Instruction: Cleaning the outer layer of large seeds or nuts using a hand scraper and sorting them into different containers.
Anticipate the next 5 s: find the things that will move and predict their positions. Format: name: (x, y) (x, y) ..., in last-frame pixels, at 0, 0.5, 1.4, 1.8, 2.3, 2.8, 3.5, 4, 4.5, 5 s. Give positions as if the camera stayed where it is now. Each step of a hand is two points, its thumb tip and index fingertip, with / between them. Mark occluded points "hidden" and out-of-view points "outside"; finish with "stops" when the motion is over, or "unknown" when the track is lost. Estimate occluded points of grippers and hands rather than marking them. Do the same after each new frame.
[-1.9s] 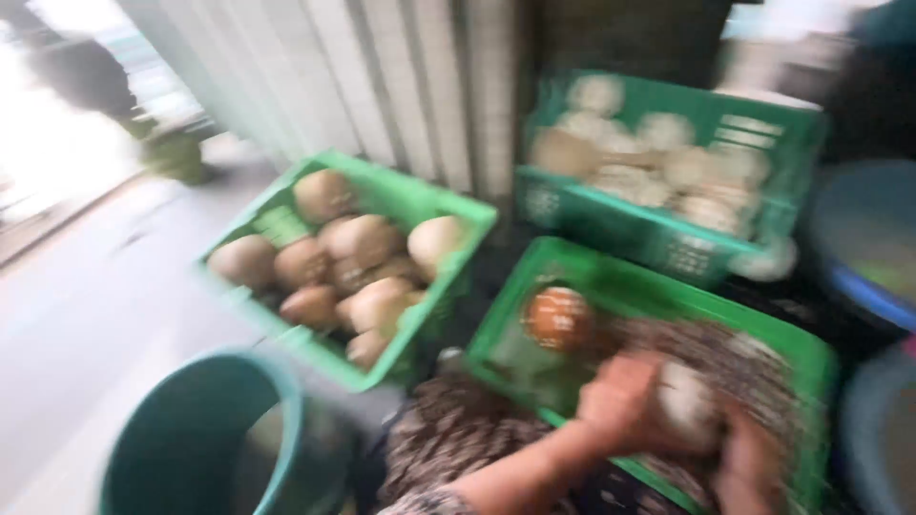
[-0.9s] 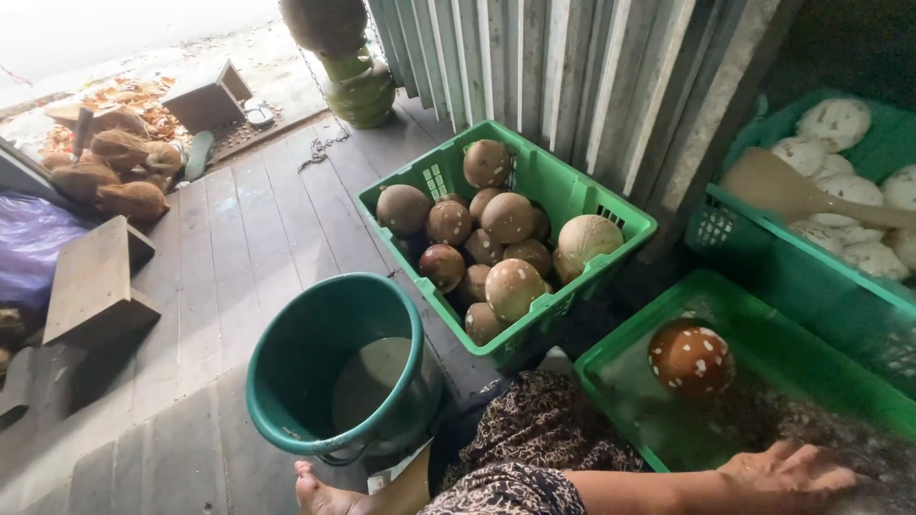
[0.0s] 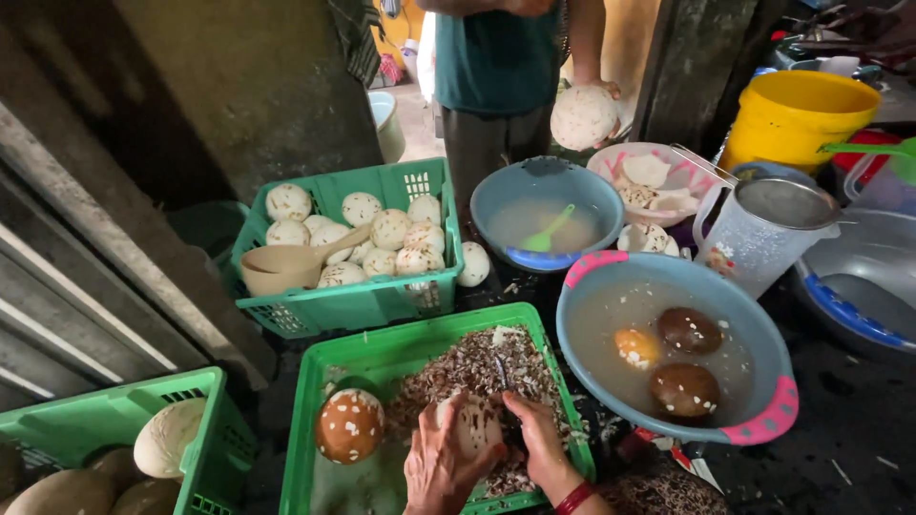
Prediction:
partly peeled coconut: (471, 426) (474, 426) (476, 420) (473, 427) (477, 429) (466, 431) (472, 432) (471, 430) (467, 425) (585, 295)
black hand peeler: (502, 378) (500, 378) (501, 374) (489, 400) (480, 370) (446, 393) (490, 380) (477, 384) (489, 370) (609, 348)
left hand: (499, 444)/(463, 393) (493, 426)/(470, 402) (499, 436)/(469, 398) (503, 470)/(468, 395) (500, 474)/(471, 395) (497, 473)/(461, 395) (494, 477)/(467, 395) (485, 478)/(469, 394) (483, 469)/(446, 382) (578, 340)/(591, 263)
right hand: (504, 396)/(491, 393) (500, 397)/(487, 398) (500, 393)/(490, 396) (490, 404)/(487, 393) (476, 394)/(473, 396) (458, 413)/(461, 414) (495, 394)/(488, 393) (481, 389)/(480, 392) (492, 382)/(488, 384) (610, 326)/(605, 329)

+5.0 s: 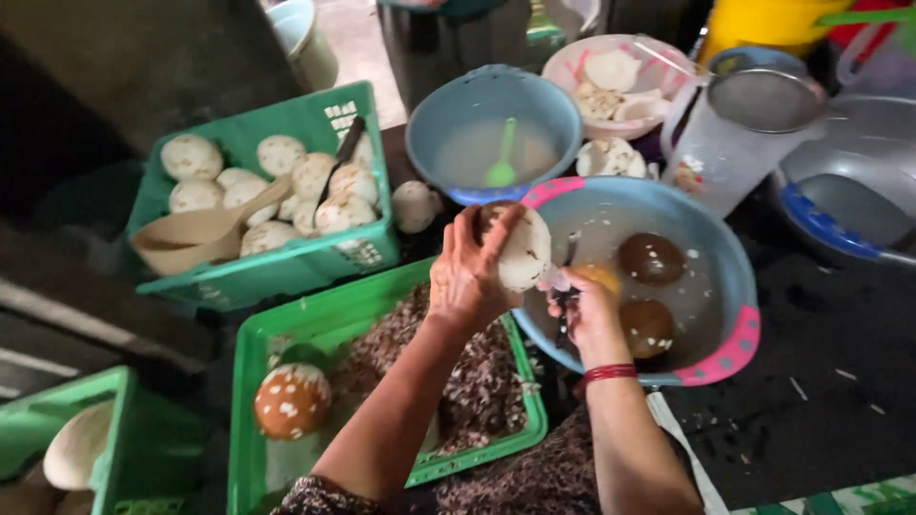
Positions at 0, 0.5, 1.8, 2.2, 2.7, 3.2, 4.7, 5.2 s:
partly peeled coconut: (515, 246) (574, 227) (581, 238) (600, 204) (585, 213) (573, 194) (308, 226) (354, 392)
black hand peeler: (560, 290) (598, 266) (624, 244) (579, 303) (592, 290) (604, 278) (591, 263) (602, 243)
left hand: (512, 296)/(518, 210) (555, 228)/(605, 211) (610, 280)/(541, 200) (631, 253)/(558, 171) (624, 254)/(550, 176) (611, 235)/(525, 171) (327, 223)/(276, 239) (368, 408)/(321, 368)
right hand: (559, 267)/(556, 270) (605, 239)/(591, 252) (620, 241)/(610, 238) (590, 259)/(590, 259) (579, 275)/(585, 267) (605, 257)/(604, 261) (588, 260)/(580, 258) (580, 263)/(582, 253)

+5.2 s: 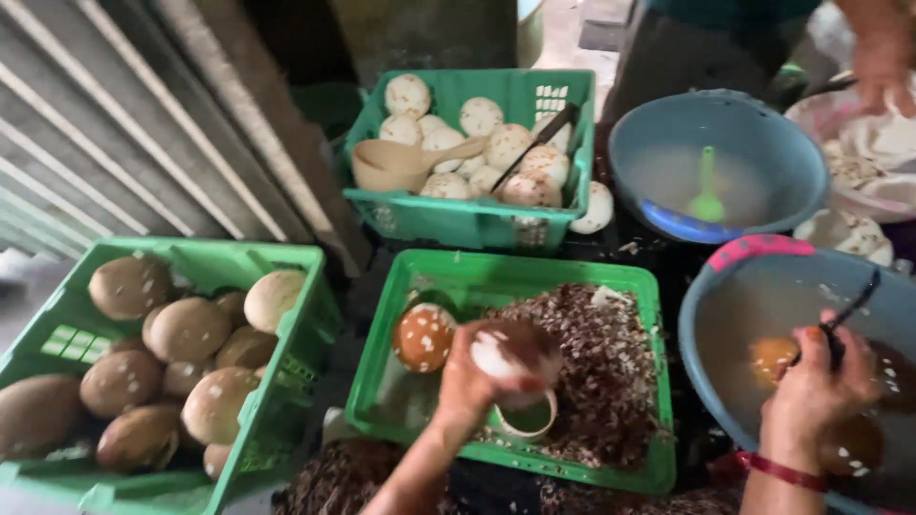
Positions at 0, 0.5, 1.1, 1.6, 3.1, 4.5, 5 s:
partly peeled coconut: (512, 358) (534, 400) (523, 394) (535, 401) (531, 399) (529, 385) (530, 419)
black hand peeler: (837, 323) (553, 371) (524, 368) (551, 340) (546, 349) (551, 353) (558, 361)
left hand: (525, 378)/(487, 322) (561, 447)/(529, 364) (550, 427)/(528, 361) (547, 435)/(538, 363) (549, 432)/(526, 356) (547, 428)/(531, 364) (553, 456)/(548, 368)
right hand: (794, 334)/(801, 325) (568, 366)/(563, 363) (544, 380)/(542, 386) (548, 365)/(549, 365) (541, 371)/(541, 368) (539, 369)/(537, 362) (556, 364)/(546, 370)

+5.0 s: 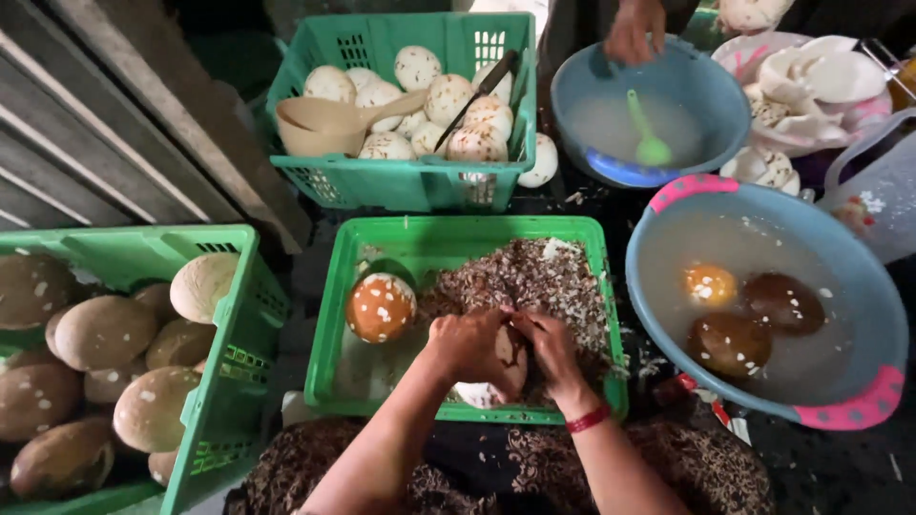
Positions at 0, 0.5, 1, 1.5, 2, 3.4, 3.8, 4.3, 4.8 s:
partly peeled coconut: (492, 368) (500, 348) (503, 355) (504, 361) (497, 338) (498, 348) (496, 344) (512, 339) (497, 330)
black hand peeler: (514, 309) (517, 293) (518, 306) (508, 301) hidden (560, 271) (471, 336) (516, 295) (517, 289)
left hand: (517, 399)/(505, 318) (520, 392)/(499, 309) (511, 400)/(502, 317) (510, 396)/(495, 313) (532, 375)/(496, 302) (518, 267)/(497, 209) (516, 374)/(496, 311) (525, 387)/(503, 309) (524, 369)/(488, 304)
right hand: (513, 313)/(503, 319) (515, 313)/(514, 314) (508, 318)/(504, 308) (505, 317)/(504, 317) (515, 321)/(516, 316) (555, 289)/(551, 282) (494, 336)/(496, 338) (510, 305)/(517, 316) (523, 319)/(513, 302)

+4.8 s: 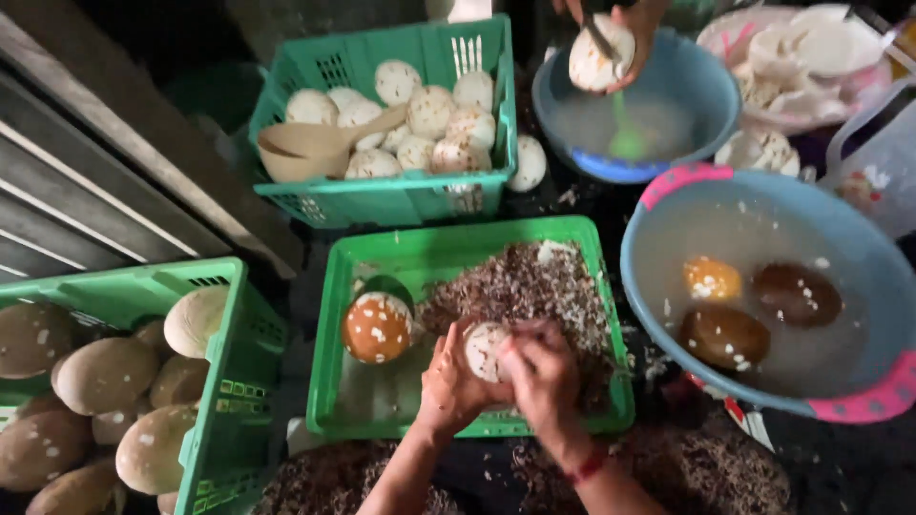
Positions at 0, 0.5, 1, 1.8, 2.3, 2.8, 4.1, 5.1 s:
partly peeled coconut: (488, 353) (499, 368) (492, 368) (494, 357) (502, 373) (505, 369) (494, 373) (505, 359)
black hand peeler: (507, 309) (508, 303) (520, 298) (506, 297) (530, 297) (512, 303) (551, 286) (517, 307)
left hand: (518, 392)/(479, 326) (520, 399)/(486, 325) (527, 390)/(464, 333) (515, 408)/(489, 325) (515, 413)/(506, 340) (524, 413)/(493, 334) (459, 243)/(384, 201) (529, 412)/(497, 326)
right hand: (513, 340)/(503, 323) (508, 323)/(502, 317) (516, 313)/(507, 314) (504, 313)/(497, 326) (534, 317)/(519, 312) (506, 322)/(504, 326) (545, 304)/(541, 303) (514, 335)/(512, 336)

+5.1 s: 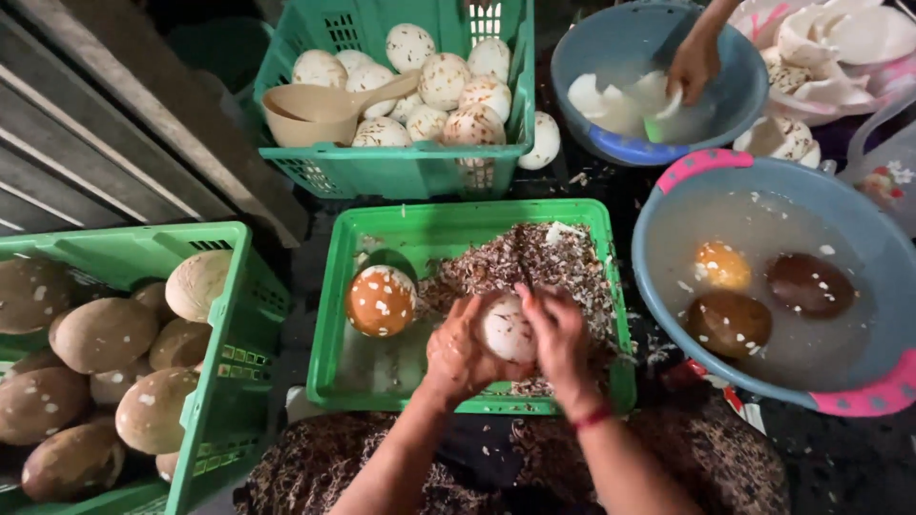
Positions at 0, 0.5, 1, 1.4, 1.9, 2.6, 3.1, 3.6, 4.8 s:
partly peeled coconut: (507, 329) (510, 335) (498, 334) (508, 340) (504, 334) (511, 332) (499, 337) (490, 347) (487, 329)
black hand peeler: (522, 278) (528, 288) (545, 271) (520, 281) (527, 298) (518, 262) (518, 298) (562, 272) (540, 269)
left hand: (529, 382)/(500, 296) (517, 368)/(500, 292) (521, 374)/(483, 288) (511, 353)/(493, 289) (512, 366)/(493, 318) (531, 377)/(508, 297) (518, 360)/(501, 309) (512, 392)/(477, 308) (512, 367)/(468, 288)
right hand: (517, 305)/(515, 307) (505, 294)/(506, 298) (535, 291)/(525, 289) (508, 298)/(506, 302) (498, 307)/(502, 313) (519, 293)/(511, 297) (495, 312)/(502, 319) (550, 286)/(562, 282) (530, 291)/(518, 291)

